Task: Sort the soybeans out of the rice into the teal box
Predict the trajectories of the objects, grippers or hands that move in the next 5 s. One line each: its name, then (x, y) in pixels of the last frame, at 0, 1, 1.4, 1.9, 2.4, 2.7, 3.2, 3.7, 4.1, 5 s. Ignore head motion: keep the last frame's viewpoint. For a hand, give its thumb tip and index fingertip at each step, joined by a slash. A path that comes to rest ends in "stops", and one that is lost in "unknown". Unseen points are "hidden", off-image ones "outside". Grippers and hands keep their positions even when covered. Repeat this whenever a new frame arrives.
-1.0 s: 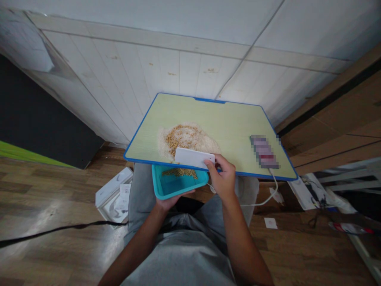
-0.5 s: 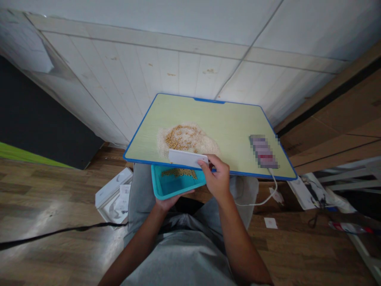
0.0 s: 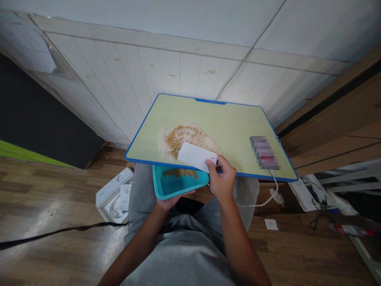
white plastic card: (197, 156) (220, 151) (216, 129) (212, 130) (213, 135) (214, 134) (210, 138) (211, 138) (212, 139) (217, 146)
teal plastic box: (180, 180) (182, 181) (186, 182) (189, 182) stops
left hand: (164, 169)/(177, 166) (163, 170)/(181, 168) (168, 171)/(183, 171) (169, 174)/(186, 173) stops
right hand: (206, 159)/(205, 164) (227, 152)/(226, 154) (222, 126)/(225, 125) (217, 129)/(219, 129) (220, 135)/(219, 135) (221, 135)/(219, 135) (218, 136)/(218, 137) (218, 136)/(218, 137) (220, 137)/(220, 139) (226, 141)/(227, 144)

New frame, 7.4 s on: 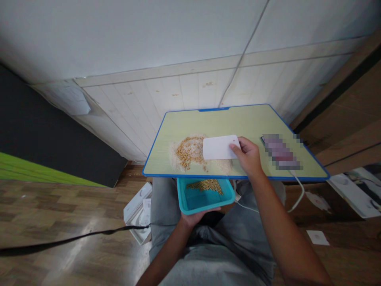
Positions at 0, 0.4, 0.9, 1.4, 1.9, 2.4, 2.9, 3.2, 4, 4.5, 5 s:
white plastic card: (221, 148) (221, 147) (217, 148) (216, 151) (217, 153) (218, 155) (219, 158) (221, 156) (215, 157) (215, 159) (221, 154)
right hand: (225, 143)/(227, 145) (224, 143)/(227, 145) (222, 146)/(224, 146) (221, 148)/(222, 148) (221, 149)/(223, 149) (221, 150)/(224, 150) (222, 151)/(226, 152) (223, 150)/(226, 151) (219, 153)/(220, 152) (218, 155)/(221, 154) (223, 147)/(227, 149)

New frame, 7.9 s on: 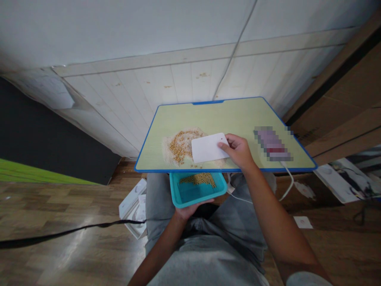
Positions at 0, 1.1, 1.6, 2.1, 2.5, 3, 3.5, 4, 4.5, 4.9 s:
white plastic card: (210, 148) (216, 149) (212, 148) (205, 151) (205, 154) (213, 148) (202, 167) (221, 161) (226, 156) (223, 157)
right hand: (213, 143)/(217, 144) (218, 141)/(225, 145) (216, 143)/(221, 145) (209, 149)/(212, 148) (209, 151)/(213, 149) (217, 147)/(223, 147) (207, 170)/(215, 170) (225, 163)/(236, 165) (229, 158)/(240, 161) (228, 160)/(237, 160)

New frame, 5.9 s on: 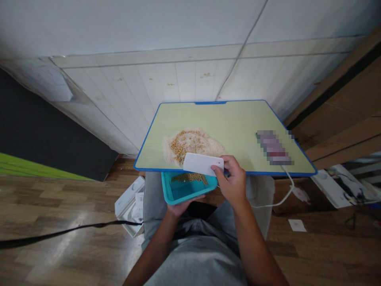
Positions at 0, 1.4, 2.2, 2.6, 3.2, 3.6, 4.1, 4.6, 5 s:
white plastic card: (203, 164) (200, 136) (183, 131) (175, 139) (185, 145) (183, 147) (194, 150) (191, 152) (200, 148)
right hand: (212, 165)/(215, 164) (208, 136)/(209, 135) (195, 127)/(188, 127) (186, 129)/(176, 134) (194, 132)/(186, 138) (192, 134)/(183, 142) (202, 138)/(196, 146) (202, 141)/(194, 149) (213, 141)/(206, 147)

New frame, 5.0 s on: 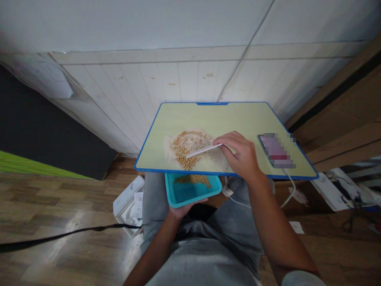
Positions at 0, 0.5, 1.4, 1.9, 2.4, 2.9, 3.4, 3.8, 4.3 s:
white plastic card: (204, 150) (205, 158) (205, 159) (201, 164) (201, 165) (201, 164) (197, 164) (192, 164) (190, 165)
teal plastic box: (193, 188) (191, 188) (191, 187) (191, 188) (191, 188) (190, 188) (189, 188) (188, 188) (185, 187)
right hand: (218, 143)/(210, 149) (217, 159)/(214, 158) (215, 161)/(212, 160) (212, 162)/(208, 163) (213, 163)/(209, 164) (212, 162)/(209, 163) (209, 162)/(204, 164) (202, 162)/(198, 163) (201, 161)/(196, 163)

